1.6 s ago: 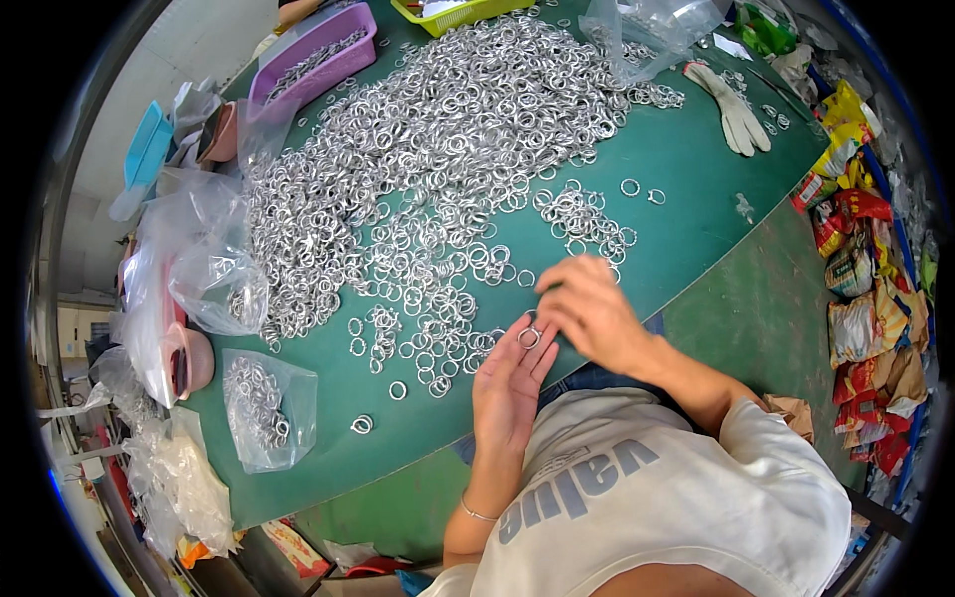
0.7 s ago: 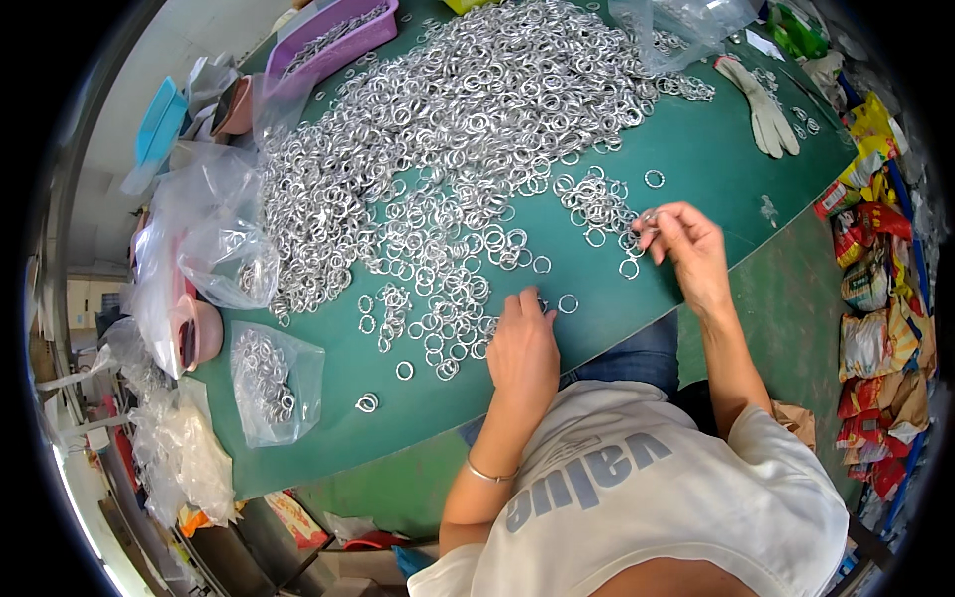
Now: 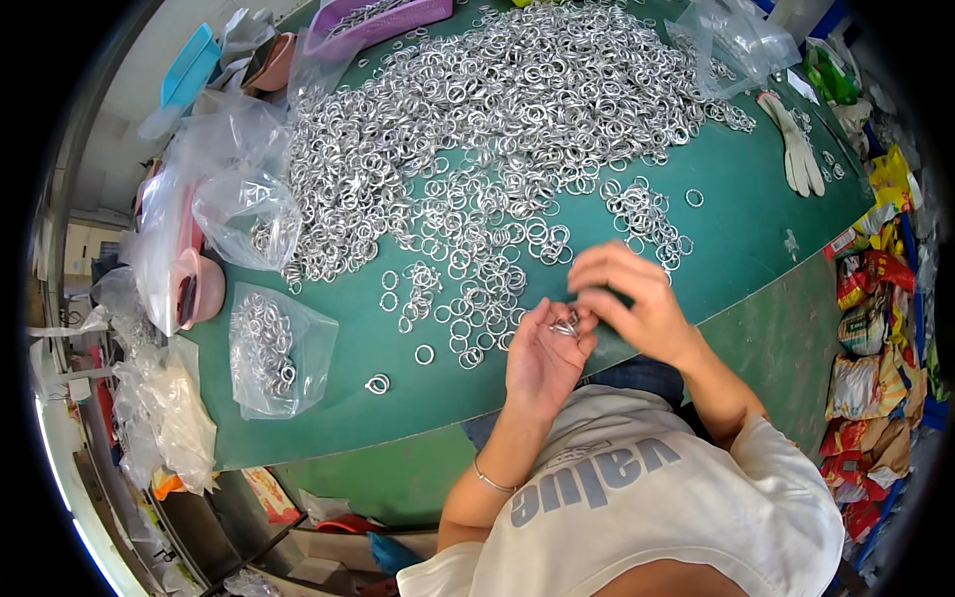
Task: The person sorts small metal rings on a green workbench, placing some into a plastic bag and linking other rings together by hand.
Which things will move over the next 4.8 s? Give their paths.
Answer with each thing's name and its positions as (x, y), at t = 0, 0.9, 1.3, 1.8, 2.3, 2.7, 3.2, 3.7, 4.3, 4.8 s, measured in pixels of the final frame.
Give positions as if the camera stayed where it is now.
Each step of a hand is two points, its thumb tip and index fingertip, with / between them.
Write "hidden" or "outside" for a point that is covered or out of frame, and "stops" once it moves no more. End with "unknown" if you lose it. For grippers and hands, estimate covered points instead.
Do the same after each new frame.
handful of silver rings: (564, 324) (568, 371) (561, 392) (546, 403) (537, 404) (531, 399) (536, 409) (527, 414) (523, 416) (513, 420)
loose cluster of silver rings: (486, 303) (486, 303) (486, 303) (486, 303) (486, 303) (486, 303) (486, 303) (497, 289) (500, 278) (535, 268)
left hand: (545, 302)/(568, 298) (575, 353)/(589, 331) (569, 393)/(592, 347) (548, 397)/(571, 356) (523, 376)/(556, 348) (509, 369)/(547, 340) (541, 392)/(554, 354) (530, 397)/(547, 370) (525, 401)/(541, 378) (519, 409)/(528, 381)
right hand: (580, 301)/(579, 285) (590, 237)/(587, 227) (555, 311)/(540, 290) (591, 265)/(581, 249) (553, 296)/(548, 291) (550, 335)/(535, 328) (548, 307)/(533, 280) (522, 324)/(500, 305) (503, 307)/(487, 292) (493, 360)/(478, 346)

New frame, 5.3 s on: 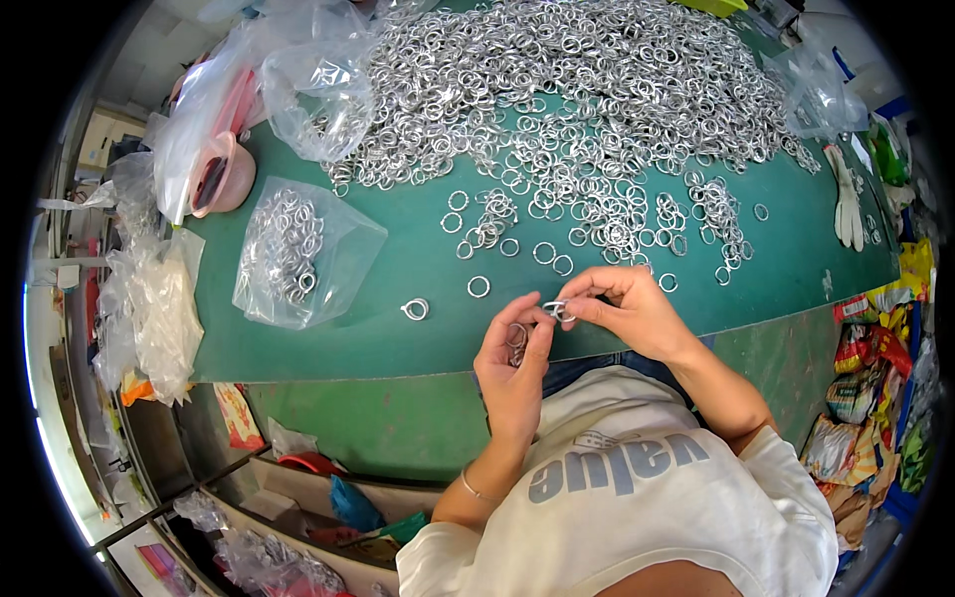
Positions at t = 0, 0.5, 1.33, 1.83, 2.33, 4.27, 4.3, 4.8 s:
handful of silver rings: (516, 345) (520, 349) (527, 357) (541, 373) (530, 375) (544, 373) (544, 373) hidden
interlocked silver rings: (560, 310) (560, 307) (573, 324) (577, 345) (584, 355) (603, 370) (602, 370) (586, 355)
left hand: (543, 322)/(536, 301) (539, 318)/(548, 313) (553, 330)/(550, 325) (575, 347)/(566, 355) (566, 344)/(569, 347) (581, 352)/(588, 367) (580, 350)/(589, 367) (560, 330)/(574, 360)
right hand: (567, 306)/(556, 303) (577, 310)/(555, 290) (584, 326)/(571, 305) (590, 335)/(574, 326) (599, 350)/(592, 338) (603, 354)/(607, 362) (602, 351)/(606, 361) (585, 392)/(598, 345)

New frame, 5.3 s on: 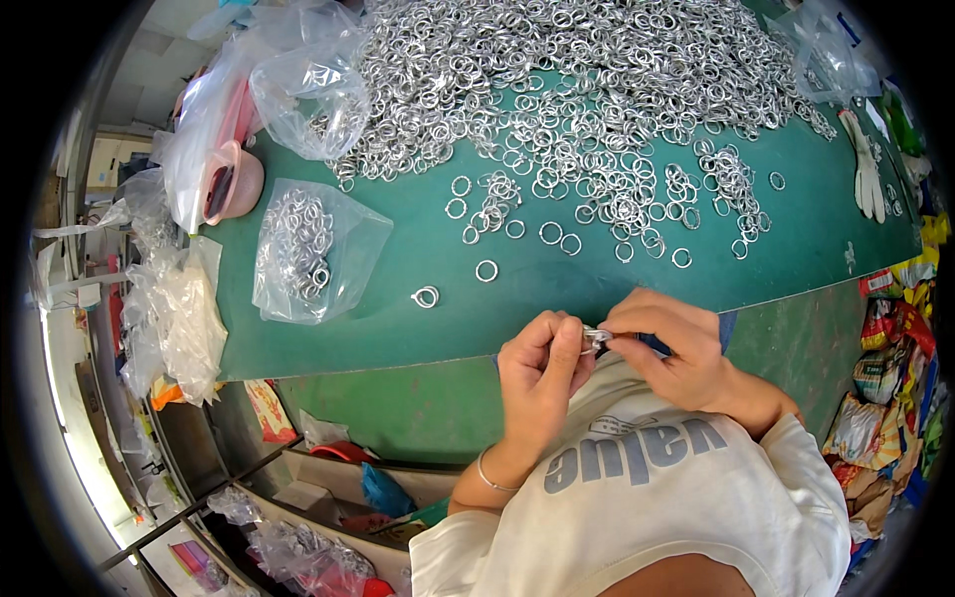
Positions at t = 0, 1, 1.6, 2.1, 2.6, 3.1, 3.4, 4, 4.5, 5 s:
interlocked silver rings: (595, 339) (609, 337) (610, 350) (603, 352) (605, 347) (600, 362) (601, 357) (623, 306) (879, 227) hidden
left hand: (572, 320)/(585, 351) (601, 335)/(594, 331) (608, 350)/(599, 348) (592, 342)/(603, 341) (601, 343)/(595, 347) (598, 348)/(593, 351) (588, 338)/(597, 346) (599, 309)/(607, 298) (617, 278)/(619, 257) (648, 254)/(654, 238)
right hand: (609, 350)/(609, 325) (618, 330)/(617, 317) (621, 343)/(620, 333) (617, 352)/(611, 340) (613, 337)/(611, 330) (605, 366)/(617, 359) (607, 363)/(621, 354) (636, 306)/(635, 310) (884, 228)/(884, 232) (872, 208)/(873, 199)

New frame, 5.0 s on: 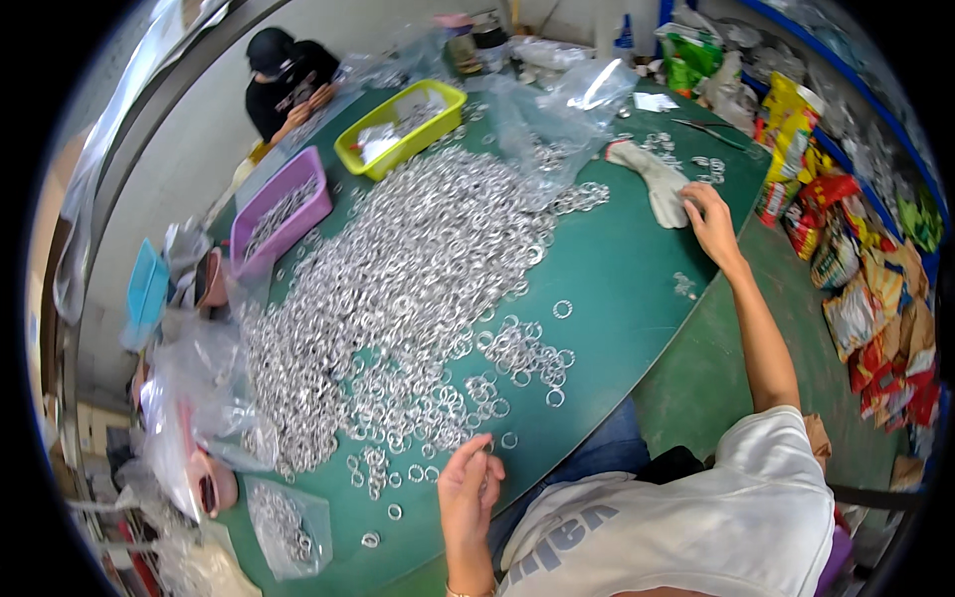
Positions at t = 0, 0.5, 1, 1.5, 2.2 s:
handful of silver rings: hidden (473, 478) (469, 513) (465, 546) (440, 534)
small pile of silver rings: (525, 352) (522, 351) (476, 375) hidden hidden
left hand: (480, 454)/(486, 434) (439, 458)/(444, 422) (435, 500)/(442, 520) (447, 519)/(449, 503) (413, 530)/(417, 502)
right hand: (688, 201)/(684, 192) (545, 381)/(527, 329) (501, 409)/(474, 388) (466, 462)/(444, 452) (397, 500)/(372, 482)

